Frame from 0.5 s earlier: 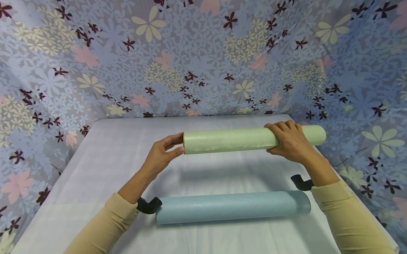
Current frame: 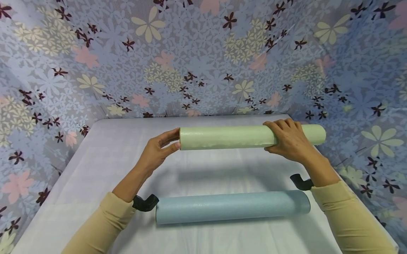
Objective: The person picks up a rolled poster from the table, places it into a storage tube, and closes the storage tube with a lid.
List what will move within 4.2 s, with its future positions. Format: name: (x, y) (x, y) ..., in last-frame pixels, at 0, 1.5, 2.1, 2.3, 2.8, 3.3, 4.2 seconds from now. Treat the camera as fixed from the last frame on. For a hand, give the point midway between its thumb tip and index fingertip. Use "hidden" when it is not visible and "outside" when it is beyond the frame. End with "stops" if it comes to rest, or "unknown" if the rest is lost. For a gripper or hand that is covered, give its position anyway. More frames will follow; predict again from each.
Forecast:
light green storage tube: (252, 137) (238, 137) (234, 142) (232, 146) (228, 156) (226, 164) hidden
left hand: (186, 137) (189, 138) (189, 147) (188, 150) (187, 159) (187, 165) unknown
right hand: (269, 138) (257, 137) (250, 143) (248, 147) (243, 156) (241, 164) unknown

